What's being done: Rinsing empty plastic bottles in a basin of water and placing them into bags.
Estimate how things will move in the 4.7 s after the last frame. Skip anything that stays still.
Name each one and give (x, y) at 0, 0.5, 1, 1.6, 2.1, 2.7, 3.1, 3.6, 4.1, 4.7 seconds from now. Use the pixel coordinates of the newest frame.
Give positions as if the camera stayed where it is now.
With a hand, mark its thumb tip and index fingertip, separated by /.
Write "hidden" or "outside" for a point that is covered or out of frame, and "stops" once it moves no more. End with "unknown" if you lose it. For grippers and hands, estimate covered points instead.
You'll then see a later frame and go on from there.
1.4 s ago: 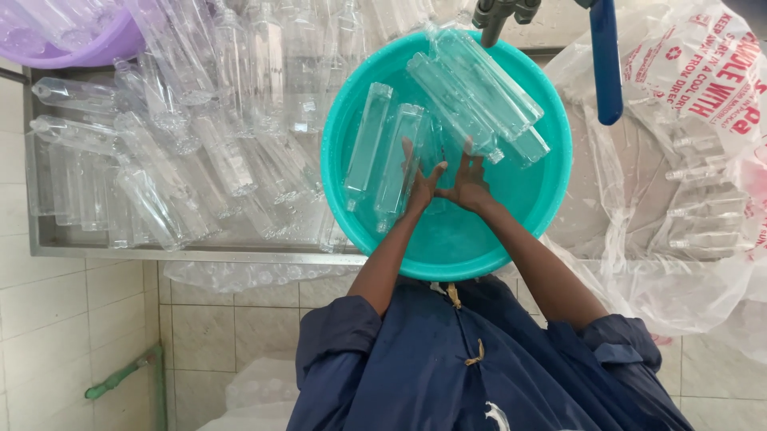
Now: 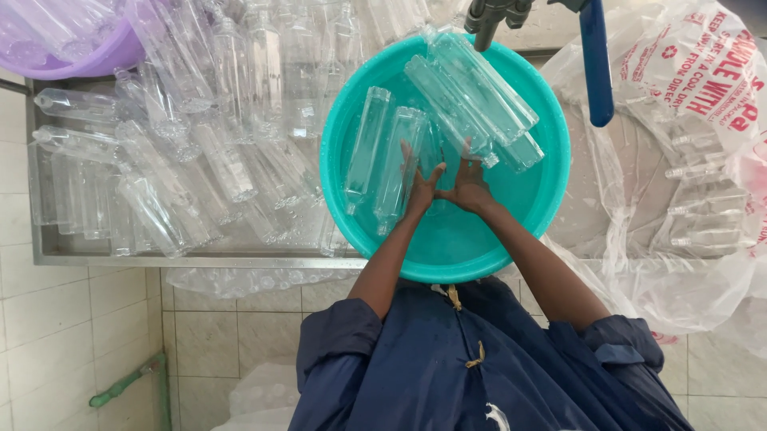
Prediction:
clear plastic bottle: (428, 156) (428, 157) (427, 156) (428, 156) (428, 155) (427, 155) (427, 157) (450, 212) (440, 256) (428, 274)
clear plastic bottle: (461, 152) (461, 153) (460, 153) (461, 153) (461, 151) (459, 150) (457, 153) (486, 208) (489, 254) (480, 276)
left hand: (444, 156)/(398, 133) (443, 146)/(404, 135) (443, 146)/(403, 135) (445, 150)/(401, 133) (446, 154)/(399, 131) (446, 154)/(400, 131) (448, 150)/(412, 144) (453, 186)/(428, 194) (473, 268)/(423, 231) (443, 282)/(389, 230)
right hand: (422, 189)/(468, 139) (423, 189)/(467, 138) (422, 189)/(467, 136) (423, 188)/(468, 136) (422, 191)/(468, 138) (420, 190)/(466, 141) (433, 172)/(471, 136) (479, 191)/(479, 189) (503, 269)/(497, 240) (477, 301)/(481, 245)

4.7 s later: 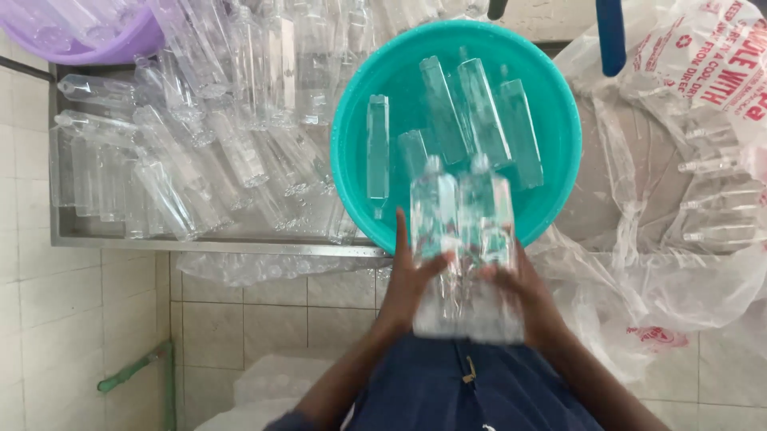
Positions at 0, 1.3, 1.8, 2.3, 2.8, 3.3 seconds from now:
clear plastic bottle: (488, 251) (489, 234) (495, 242) (486, 247) (491, 251) (497, 244)
left hand: (451, 254)/(397, 207) (451, 234)/(415, 192) (454, 238)/(410, 182) (450, 230)/(438, 191) (443, 235)/(413, 206) (423, 225)/(419, 199)
right hand: (485, 272)/(488, 224) (502, 271)/(499, 237) (507, 237)/(478, 223) (492, 235)/(479, 221) (508, 236)/(478, 237) (522, 225)/(480, 224)

